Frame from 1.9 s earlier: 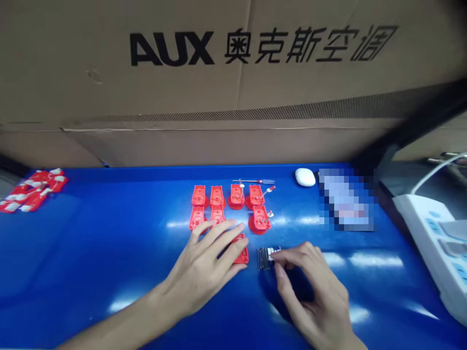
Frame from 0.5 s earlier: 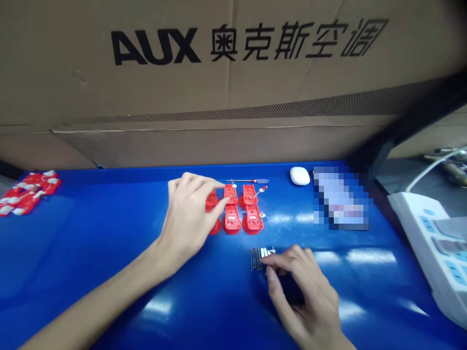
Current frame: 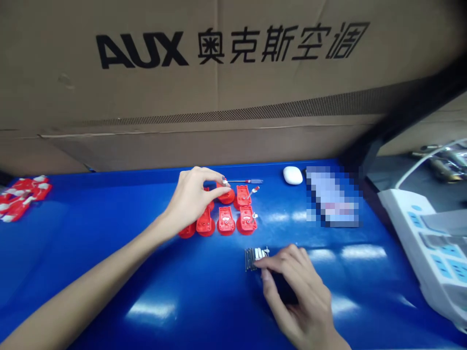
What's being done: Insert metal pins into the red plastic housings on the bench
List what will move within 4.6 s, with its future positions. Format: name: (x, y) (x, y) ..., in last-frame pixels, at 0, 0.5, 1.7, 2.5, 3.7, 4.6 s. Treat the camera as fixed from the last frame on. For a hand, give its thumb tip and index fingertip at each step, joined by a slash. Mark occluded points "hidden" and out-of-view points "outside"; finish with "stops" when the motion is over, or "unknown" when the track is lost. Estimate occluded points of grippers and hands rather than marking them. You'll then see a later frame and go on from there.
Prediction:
red plastic housing: (226, 221) (226, 221) hidden (223, 201) stops
red plastic housing: (225, 193) (215, 250) (216, 285) stops
small white-tipped insert: (225, 182) (204, 255) (220, 289) stops
left hand: (229, 189)/(227, 190) (212, 255)/(215, 257) (190, 244)/(198, 230) (222, 198)/(221, 202) (235, 236)/(241, 240) (215, 301)/(222, 258)
right hand: (269, 275)/(258, 270) (263, 281)/(249, 275) unknown

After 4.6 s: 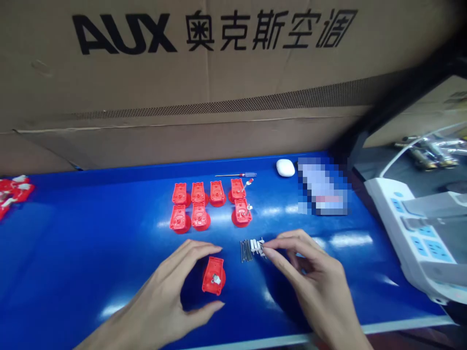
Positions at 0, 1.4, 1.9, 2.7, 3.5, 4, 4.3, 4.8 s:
red plastic housing: (214, 276) (216, 264) stops
small white-tipped insert: (217, 280) (246, 264) (274, 249) (267, 248) (264, 251) hidden hidden hidden
left hand: (211, 293)/(218, 251) (216, 272)/(229, 270) (216, 278)/(228, 267) (213, 275)/(225, 263) (216, 277)/(225, 258) (218, 279)/(220, 245) stops
right hand: (268, 251)/(266, 251) (244, 265)/(241, 263) (276, 259)/(281, 248) (275, 256)/(275, 252) (282, 258)/(273, 255) (222, 275)/(219, 273) (226, 285)/(212, 283) (254, 249)/(245, 241)

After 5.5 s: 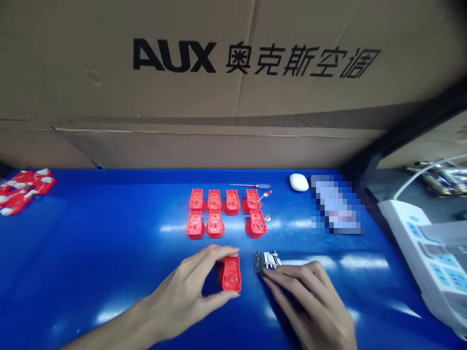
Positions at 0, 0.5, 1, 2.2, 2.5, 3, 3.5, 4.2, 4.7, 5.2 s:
red plastic housing: (231, 274) (230, 273) (231, 275) (235, 277) (239, 237) (238, 226) stops
red plastic housing: (257, 224) (257, 224) (257, 224) (257, 224) (257, 224) (257, 224) (257, 224) (255, 224) (239, 277) (238, 279)
small white-tipped insert: (267, 218) (267, 218) (267, 218) (267, 218) (267, 218) (267, 218) (267, 218) (267, 219) (255, 284) (246, 288)
left hand: (232, 294)/(237, 253) (225, 290)/(238, 255) (230, 294)/(237, 255) (233, 291)/(242, 258) (239, 247)/(245, 218) (240, 234)/(246, 228) (241, 231)/(244, 229) (238, 260)/(250, 256) (242, 297)/(243, 253) (240, 283)/(252, 259)
right hand: (280, 286)/(266, 272) (240, 284)/(234, 279) (268, 278)/(264, 270) (275, 278)/(270, 260) (273, 281)/(268, 261) (273, 280)/(265, 260) (276, 279)/(268, 261) (265, 225)/(267, 227) (260, 286)/(252, 285) (250, 294)/(247, 279)

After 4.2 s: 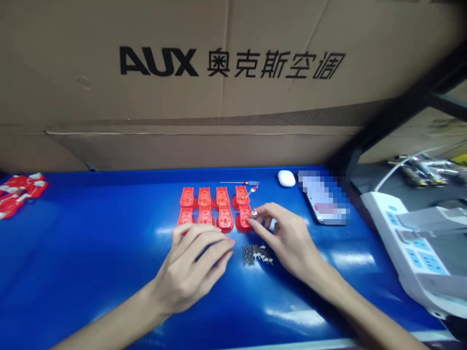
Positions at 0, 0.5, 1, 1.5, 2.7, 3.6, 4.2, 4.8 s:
red plastic housing: (244, 219) (224, 266) (225, 268) (223, 261) (226, 266) (226, 268) (225, 268) (220, 271)
small white-tipped insert: (254, 213) (237, 270) (231, 276) hidden (270, 254) hidden hidden hidden
left hand: (225, 251)/(235, 246) (228, 285)/(226, 242) (226, 272)/(236, 248) (228, 276)/(236, 271) (233, 280)/(240, 263) (232, 282)/(240, 258) (231, 280)/(239, 259) (227, 278)/(239, 259)
right hand: (252, 219)/(254, 221) (241, 272)/(234, 270) (235, 282)/(233, 268) (231, 289)/(217, 277) (275, 257)/(275, 252) (258, 268)/(258, 259) (247, 276)/(234, 275) (244, 280)/(235, 279)

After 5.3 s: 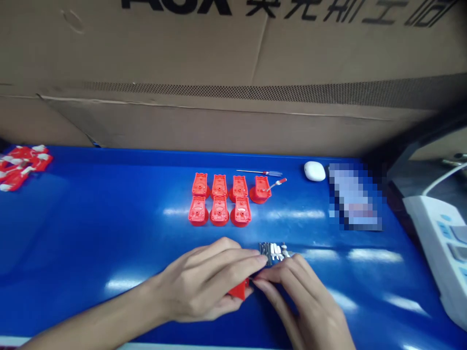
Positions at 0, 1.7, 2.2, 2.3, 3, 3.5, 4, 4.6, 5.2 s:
red plastic housing: (239, 285) (227, 263) (227, 263) (227, 263) (227, 263) (227, 263) (230, 267) (233, 273) (235, 278)
left hand: (241, 286)/(266, 261) (248, 284)/(263, 275) (253, 296)/(249, 302) (255, 300)/(251, 305) (243, 293)/(259, 260) (231, 281)/(250, 246) (234, 271)/(251, 245) (239, 278)/(252, 245) (243, 281)/(256, 249)
right hand: (264, 283)/(256, 284) (262, 289)/(260, 271) unknown

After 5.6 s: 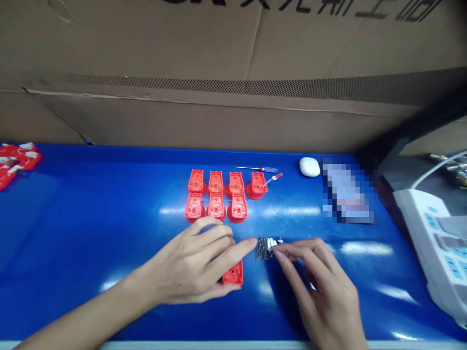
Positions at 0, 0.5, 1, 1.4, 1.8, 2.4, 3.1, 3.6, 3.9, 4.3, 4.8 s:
red plastic housing: (233, 272) (232, 272) (232, 273) (233, 273) (273, 222) (261, 209) stops
left hand: (242, 277)/(253, 244) (241, 276)/(251, 244) (241, 279)/(252, 243) (238, 281)/(252, 242) (241, 294)/(247, 232) (241, 288)/(244, 248) (239, 265)/(246, 219) (238, 263)/(245, 220) (211, 232)/(230, 212) (205, 229)/(227, 214) (186, 218)/(206, 203)
right hand: (285, 259)/(277, 251) (277, 260)/(267, 251) (261, 286)/(254, 272) (244, 284)/(234, 272) (281, 242)/(278, 227) (268, 220)/(263, 211) (269, 222)/(264, 213) (268, 223)/(263, 213) (267, 222)/(263, 213) (268, 222)/(262, 213) (269, 222)/(266, 209)

